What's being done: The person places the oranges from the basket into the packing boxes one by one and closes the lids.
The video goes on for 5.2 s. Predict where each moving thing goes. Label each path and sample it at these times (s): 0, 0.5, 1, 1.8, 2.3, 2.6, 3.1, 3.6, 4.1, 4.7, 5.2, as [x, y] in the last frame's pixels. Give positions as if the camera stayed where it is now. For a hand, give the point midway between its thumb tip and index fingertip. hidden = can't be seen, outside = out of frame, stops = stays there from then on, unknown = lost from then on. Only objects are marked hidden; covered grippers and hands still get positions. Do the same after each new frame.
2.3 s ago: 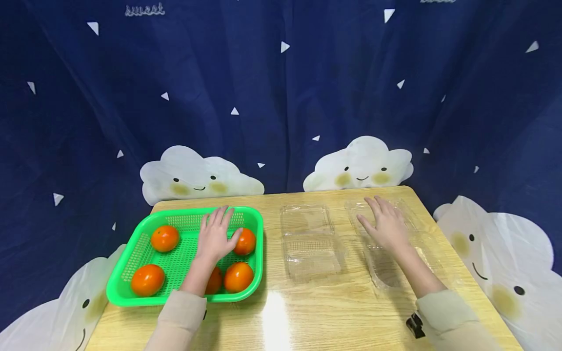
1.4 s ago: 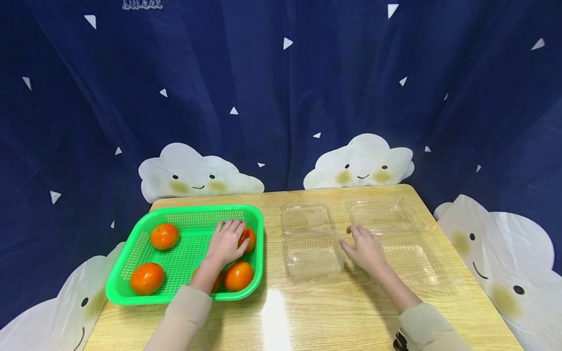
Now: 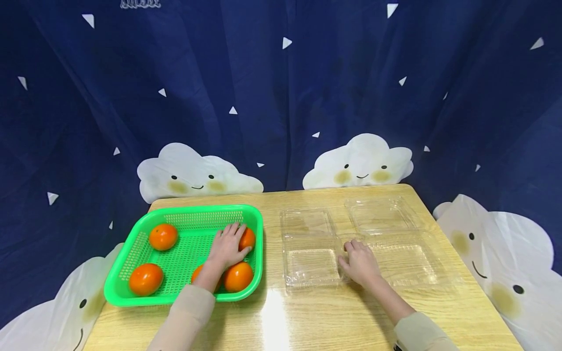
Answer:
orange: [244, 240] [244, 240] [244, 239] [244, 237] [245, 230] [246, 227] [249, 223] [264, 222] [283, 230] [304, 242] [318, 250]
left hand: [251, 235] [251, 235] [251, 236] [251, 234] [252, 229] [252, 225] [256, 221] [270, 222] [289, 229] [310, 242] [324, 250]

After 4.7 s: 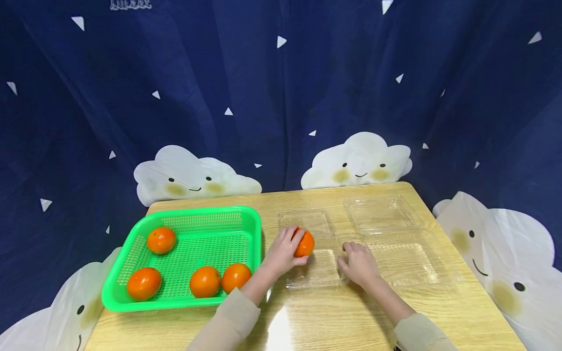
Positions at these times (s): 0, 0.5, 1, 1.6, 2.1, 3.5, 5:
orange: [302, 243] [317, 251] [324, 254] stops
left hand: [309, 243] [323, 251] [330, 253] [332, 255] [331, 255] [310, 249] [249, 262]

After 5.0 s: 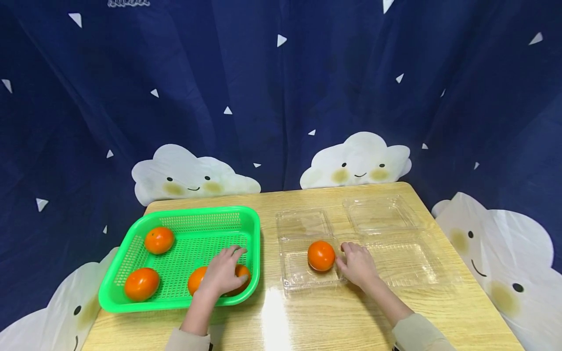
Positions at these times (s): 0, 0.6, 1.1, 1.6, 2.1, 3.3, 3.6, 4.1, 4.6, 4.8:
orange: [235, 280] [237, 279] [237, 277] [238, 269] [236, 254] [280, 248] [289, 255] [298, 265] stops
left hand: [248, 262] [248, 273] [248, 276] [246, 266] [245, 252] [287, 248] [296, 255] [307, 264] stops

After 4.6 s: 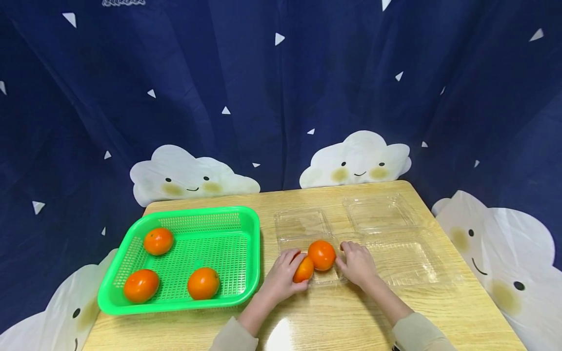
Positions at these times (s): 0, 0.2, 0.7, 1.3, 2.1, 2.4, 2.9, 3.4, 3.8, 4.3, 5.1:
left hand: [309, 268] [309, 267] [309, 267] [309, 264] [287, 231] [283, 229] [282, 230] [282, 229] [283, 227] [285, 221] [285, 211]

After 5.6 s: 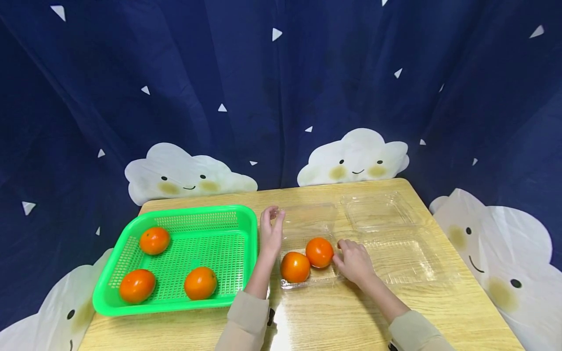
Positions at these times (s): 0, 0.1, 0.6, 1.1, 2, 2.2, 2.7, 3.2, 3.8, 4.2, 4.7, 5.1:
clear plastic clamshell box: [307, 248] [307, 249] [309, 254] [310, 256] stops
left hand: [283, 209] [284, 210] [284, 225] [287, 236] [288, 253] [288, 257] [287, 271] [282, 272] [287, 283] stops
right hand: [338, 251] [338, 251] [338, 251] [338, 250] [350, 241] [347, 245] [345, 259] [344, 265] [343, 273] stops

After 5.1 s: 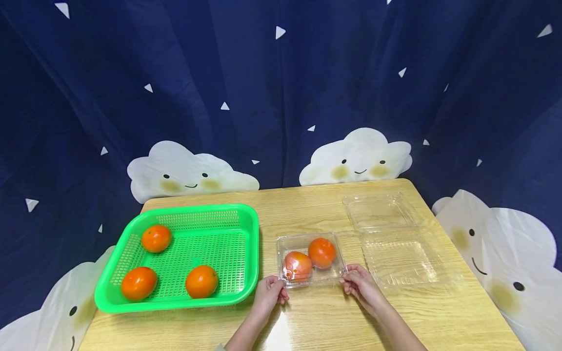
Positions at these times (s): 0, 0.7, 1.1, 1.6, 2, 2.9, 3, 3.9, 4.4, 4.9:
orange: [322, 253] [322, 253] [322, 253] [322, 253] [320, 248] [320, 232] [319, 230] [315, 212] [312, 205] [311, 200]
orange: [298, 267] [298, 267] [298, 267] [298, 267] [298, 262] [297, 242] [296, 239] [294, 221] [292, 213] [291, 208]
clear plastic clamshell box: [311, 260] [310, 260] [310, 259] [310, 258] [309, 255] [309, 237] [308, 234] [305, 217] [303, 209] [301, 204]
left hand: [288, 284] [284, 273] [294, 272] [301, 271] [301, 267] [300, 245] [300, 242] [296, 223] [293, 216] [292, 210]
right hand: [345, 274] [346, 266] [341, 266] [334, 270] [332, 267] [329, 248] [328, 245] [323, 225] [321, 216] [320, 211]

